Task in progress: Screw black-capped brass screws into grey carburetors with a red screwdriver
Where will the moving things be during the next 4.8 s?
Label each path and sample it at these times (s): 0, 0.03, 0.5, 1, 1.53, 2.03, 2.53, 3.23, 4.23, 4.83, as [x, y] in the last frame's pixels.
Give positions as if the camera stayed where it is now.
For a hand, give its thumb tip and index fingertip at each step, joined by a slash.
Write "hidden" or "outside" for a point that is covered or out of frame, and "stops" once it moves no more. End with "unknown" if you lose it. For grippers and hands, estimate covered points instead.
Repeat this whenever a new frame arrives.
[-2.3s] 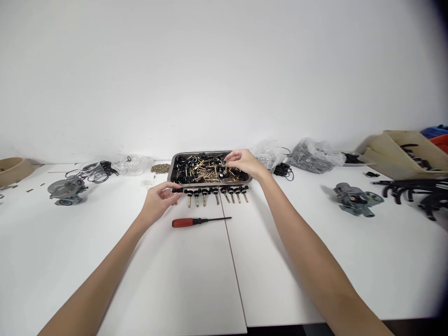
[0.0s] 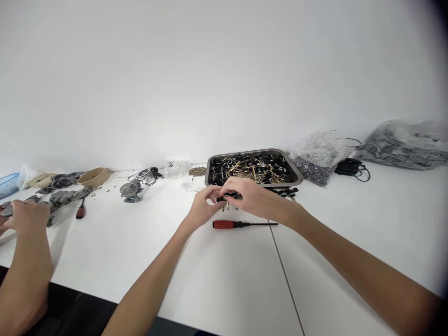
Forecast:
grey carburetor: [131, 190] [131, 190] [131, 190] [131, 188] [131, 185] [190, 211] [291, 274] [258, 262] [260, 258] [260, 258]
black-capped brass screw: [219, 200] [218, 200] [201, 201] [198, 204] [198, 204] [198, 204] [198, 204] [198, 204] [200, 207] [222, 251]
left hand: [225, 202]/[225, 193] [224, 200]/[224, 193] [206, 197]/[204, 201] [144, 178]/[140, 174] [141, 188]/[133, 184] [193, 204]/[188, 198] [302, 270]/[294, 252] [250, 257]/[246, 242] [204, 207]/[201, 204] [223, 250]/[220, 242]
right hand: [228, 196]/[222, 200] [228, 197]/[222, 200] [226, 222]/[223, 230] [246, 211]/[236, 207] [269, 201]/[253, 196] unknown

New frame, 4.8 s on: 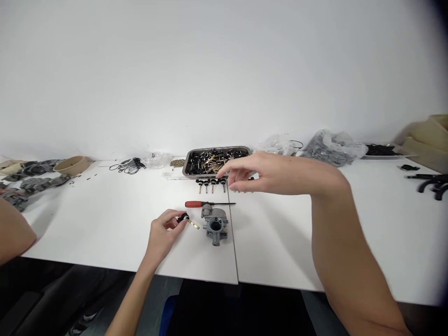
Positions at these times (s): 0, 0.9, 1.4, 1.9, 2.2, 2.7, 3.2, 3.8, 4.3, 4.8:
black-capped brass screw: [187, 219] [190, 221] [190, 223] [194, 223] [195, 220] [200, 224] [203, 224] [186, 223] [189, 221] [190, 222]
left hand: [187, 219]/[187, 214] [190, 220]/[188, 217] [190, 224]/[188, 220] [190, 227]/[187, 223] [188, 223]/[185, 221] [192, 218]/[192, 215] [202, 227]/[207, 214] [187, 222]/[181, 224] [188, 219]/[183, 223] [191, 219]/[185, 223]
right hand: [232, 185]/[220, 180] [239, 181]/[224, 175] [224, 200]/[220, 200] [226, 206]/[216, 206] [224, 208]/[217, 210] [225, 209]/[219, 211] [224, 210]/[219, 212] stops

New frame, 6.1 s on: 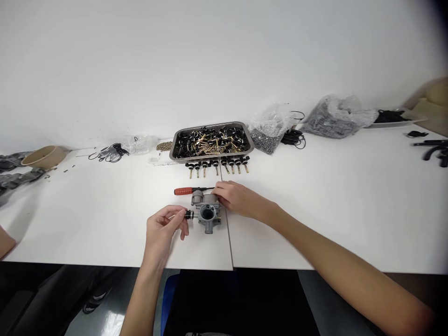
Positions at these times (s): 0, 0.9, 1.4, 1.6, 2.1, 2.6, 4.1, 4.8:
left hand: [186, 210]/[185, 211] [188, 214]/[191, 214] [198, 225]/[190, 210] [197, 225]/[192, 210] [187, 213]/[188, 212] [192, 216]/[194, 216] [190, 222]/[191, 219] [187, 193]/[187, 181]
right hand: [219, 197]/[217, 201] [219, 220]/[201, 195] [215, 220]/[200, 194] [215, 220]/[199, 194] [215, 220]/[199, 196] [217, 219]/[199, 200] [217, 221]/[197, 195] [213, 223]/[200, 194]

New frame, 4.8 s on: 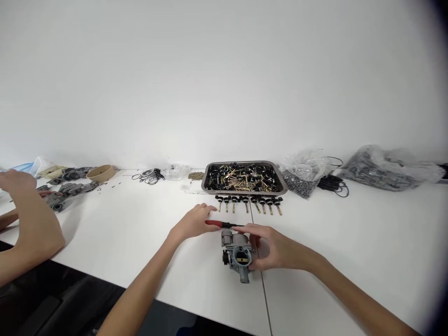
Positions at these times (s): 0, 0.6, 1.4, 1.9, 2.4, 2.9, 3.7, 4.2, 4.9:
red-handled screwdriver: [225, 225] [196, 196] [170, 188] stops
left hand: [219, 226]/[218, 213] [192, 189]/[192, 189] [161, 181]/[165, 182] [165, 183]/[166, 186] [165, 183]/[166, 186] [162, 184]/[163, 186] [165, 183]/[167, 186] stops
right hand: [249, 267]/[233, 229] [252, 234]/[240, 229] [249, 229]/[241, 231] [251, 200]/[247, 199] [253, 163]/[250, 163] [260, 169]/[255, 168] [259, 190]/[252, 186] [263, 179]/[261, 179] [265, 185]/[254, 179]

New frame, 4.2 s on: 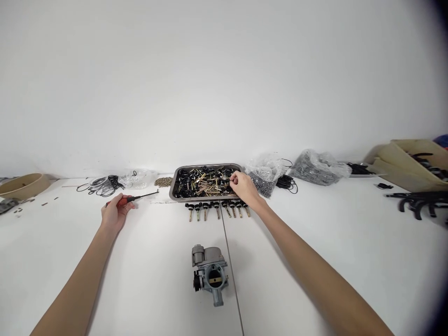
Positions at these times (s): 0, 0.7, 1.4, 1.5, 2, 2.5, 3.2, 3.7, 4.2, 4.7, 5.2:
right hand: [232, 182]/[230, 183] [234, 188]/[224, 183] [226, 190]/[228, 190] [226, 190]/[228, 189] [226, 192]/[229, 190] [228, 194]/[228, 192] [227, 194]/[228, 191] [226, 186]/[226, 187] [208, 218]/[207, 217] [210, 269]/[209, 281] [217, 272]/[206, 280]

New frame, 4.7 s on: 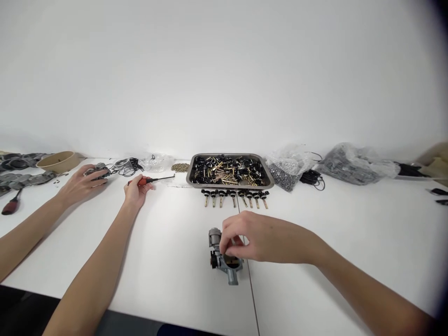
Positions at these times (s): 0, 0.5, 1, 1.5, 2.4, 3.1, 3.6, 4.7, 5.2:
red-handled screwdriver: [150, 180] [150, 179] [151, 179] [150, 179] [148, 179] [150, 176] [156, 173] [186, 193] [185, 193]
left hand: [143, 176]/[142, 178] [142, 175]/[144, 178] [143, 175]/[144, 178] [143, 175]/[144, 178] [141, 175]/[143, 178] [143, 172]/[144, 175] [147, 168]/[148, 171] [182, 181]/[182, 188] [182, 181]/[183, 188]
right hand: [230, 251]/[228, 261] [236, 254]/[224, 259] [231, 254]/[220, 250] [232, 257]/[218, 248] [232, 258]/[217, 247] [232, 259]/[218, 248] [221, 229]/[215, 222] [214, 212]/[217, 211] [215, 211]/[218, 210]

